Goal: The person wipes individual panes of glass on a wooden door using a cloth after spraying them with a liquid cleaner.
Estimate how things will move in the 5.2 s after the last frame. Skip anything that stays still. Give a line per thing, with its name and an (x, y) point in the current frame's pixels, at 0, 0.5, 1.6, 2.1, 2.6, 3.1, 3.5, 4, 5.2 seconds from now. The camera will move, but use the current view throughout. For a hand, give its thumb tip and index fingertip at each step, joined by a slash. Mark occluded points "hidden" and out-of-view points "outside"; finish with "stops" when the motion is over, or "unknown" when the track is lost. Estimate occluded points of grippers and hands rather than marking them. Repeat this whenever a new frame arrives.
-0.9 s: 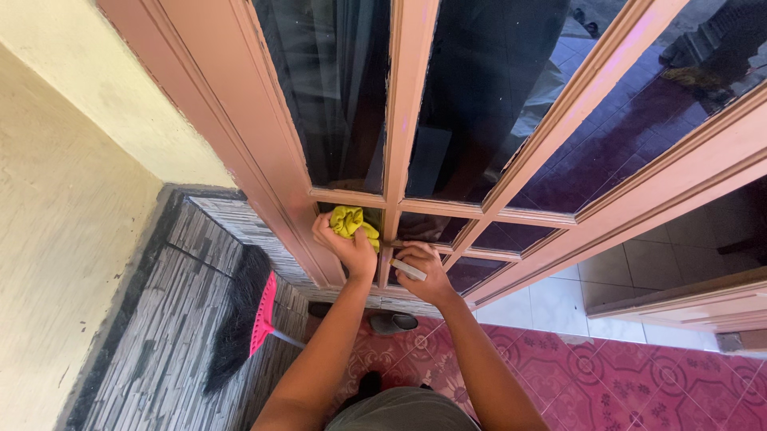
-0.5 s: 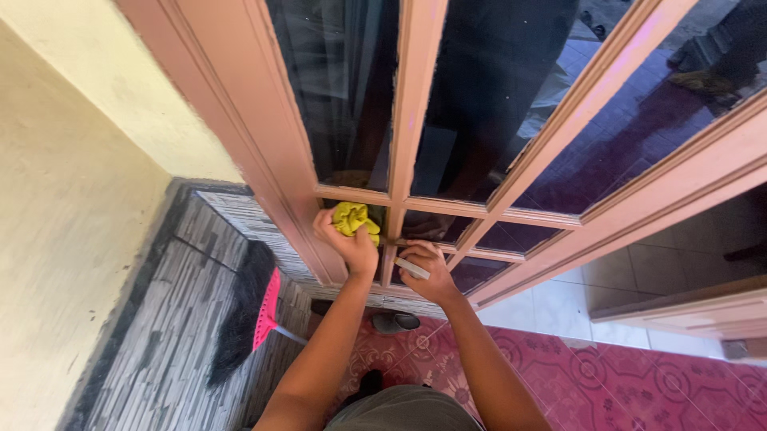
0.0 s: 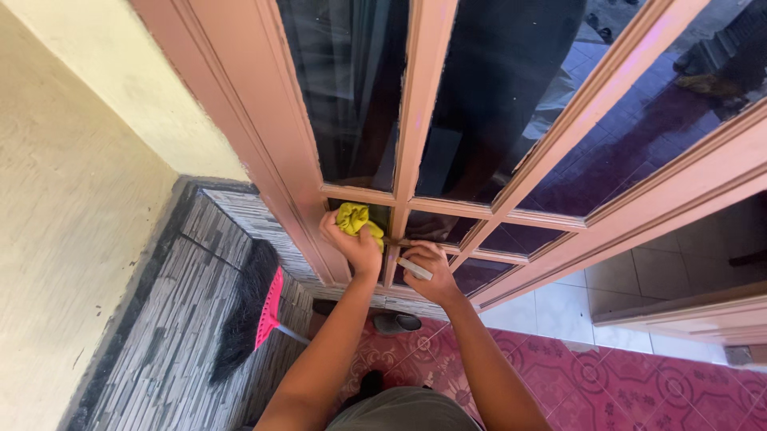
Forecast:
yellow cloth: (357, 221) (358, 231) (386, 236) (390, 237) (435, 295) (483, 274) (550, 284) (644, 285) (699, 294)
clear spray bottle with white trigger: (416, 268) (414, 267) (413, 266) (418, 262) (482, 268) (514, 264) (598, 274) (716, 307) outside
left hand: (360, 227)/(339, 211) (360, 231)/(339, 218) (386, 236)/(375, 225) (390, 243)/(382, 229) (427, 275)/(421, 263) (469, 253)/(464, 238) (549, 262)/(546, 246) (637, 257)/(638, 258) (685, 287)/(683, 279)
right hand: (407, 272)/(403, 264) (407, 269)/(403, 261) (405, 271)/(403, 261) (409, 267)/(405, 257) (476, 256)/(469, 245) (491, 267)/(494, 249) (570, 266)/(571, 258) (706, 284)/(691, 274) (735, 282)/(735, 286)

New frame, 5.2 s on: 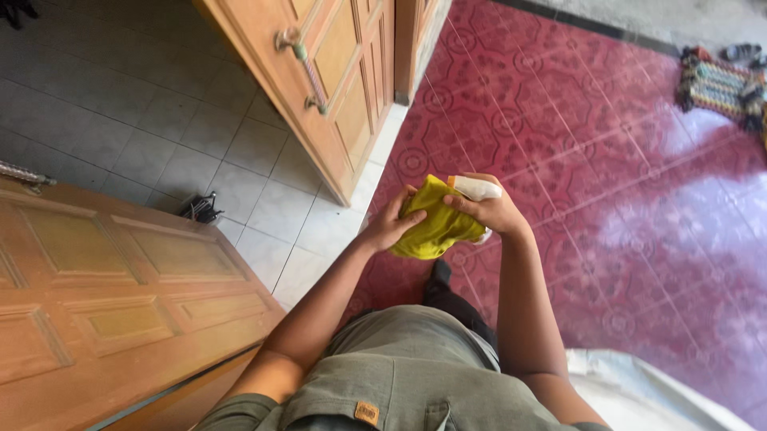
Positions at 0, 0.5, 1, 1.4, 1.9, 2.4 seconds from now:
yellow cloth: (436, 220) (437, 211) (428, 218) (429, 223) (454, 221) (448, 205)
clear spray bottle with white trigger: (477, 199) (478, 191) (463, 199) (462, 201) (476, 194) (491, 183)
left hand: (425, 217)/(422, 203) (433, 201)/(430, 187) (438, 209)/(439, 197) (441, 212)/(439, 199) (455, 226)/(447, 196) (442, 201)/(436, 183)
right hand: (444, 200)/(449, 196) (452, 192)/(459, 182) (446, 198)/(448, 188) (445, 202)/(449, 191) (460, 195)/(456, 181) (455, 189)/(457, 175)

